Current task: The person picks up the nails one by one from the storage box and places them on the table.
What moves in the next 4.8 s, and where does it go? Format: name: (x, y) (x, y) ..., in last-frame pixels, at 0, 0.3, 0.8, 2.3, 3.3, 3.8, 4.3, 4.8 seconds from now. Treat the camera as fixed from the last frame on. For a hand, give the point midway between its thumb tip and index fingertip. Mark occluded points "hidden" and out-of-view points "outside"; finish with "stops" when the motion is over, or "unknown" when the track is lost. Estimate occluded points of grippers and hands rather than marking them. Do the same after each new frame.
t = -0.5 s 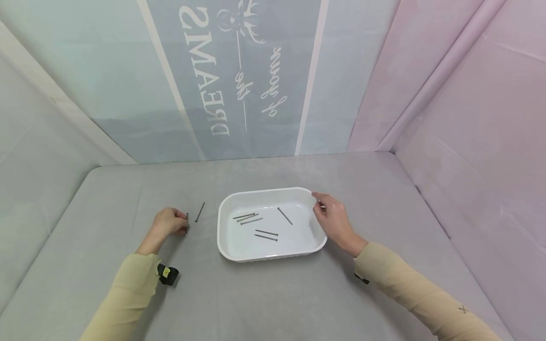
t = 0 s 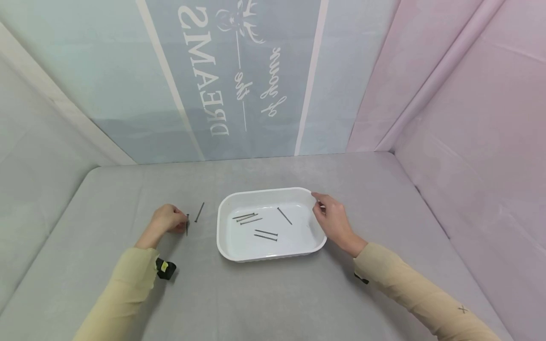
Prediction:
left hand: (184, 222) (184, 211) (187, 204) (212, 187) (234, 182) (244, 182) (256, 185) (267, 188)

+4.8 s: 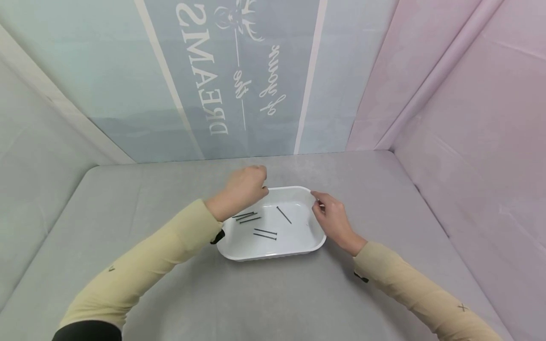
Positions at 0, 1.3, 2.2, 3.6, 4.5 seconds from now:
left hand: (266, 187) (293, 195) (295, 209) (290, 216) (294, 216)

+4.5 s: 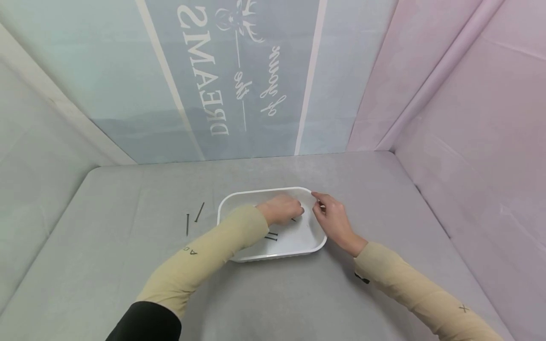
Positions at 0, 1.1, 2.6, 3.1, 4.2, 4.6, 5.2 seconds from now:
dark metal nail: (292, 218) (291, 220) (282, 220) (277, 216) (261, 202) (252, 198) (241, 192)
left hand: (295, 217) (292, 217) (283, 219) (273, 213) (258, 203) (250, 199) (239, 192)

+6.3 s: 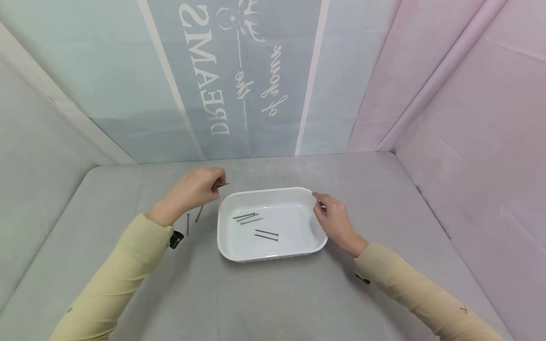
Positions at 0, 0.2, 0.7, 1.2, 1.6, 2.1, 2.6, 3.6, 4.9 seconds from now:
dark metal nail: (220, 186) (216, 185) (207, 186) (199, 188) (195, 191) (192, 196) (190, 200) (188, 206) (187, 208)
left hand: (217, 189) (213, 188) (205, 189) (199, 191) (196, 194) (194, 197) (191, 201) (189, 206) (195, 194)

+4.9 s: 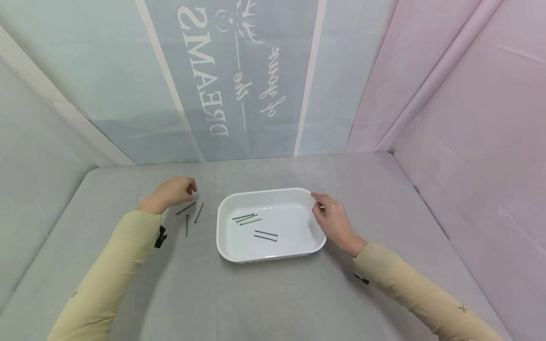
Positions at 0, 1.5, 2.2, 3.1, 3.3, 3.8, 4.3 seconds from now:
left hand: (194, 195) (212, 190) (224, 188) (242, 188) (245, 189) (255, 192) (266, 197)

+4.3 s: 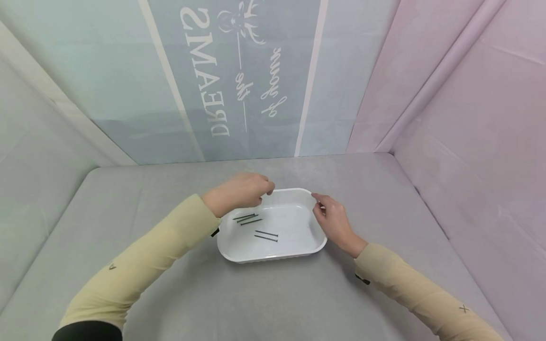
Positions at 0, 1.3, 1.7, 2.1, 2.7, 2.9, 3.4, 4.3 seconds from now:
dark metal nail: (267, 233) (267, 233) (267, 233) (267, 233) (267, 233) (267, 233) (274, 230) (276, 224)
left hand: (266, 197) (283, 215) (285, 220) (283, 225) (280, 230) (279, 230) stops

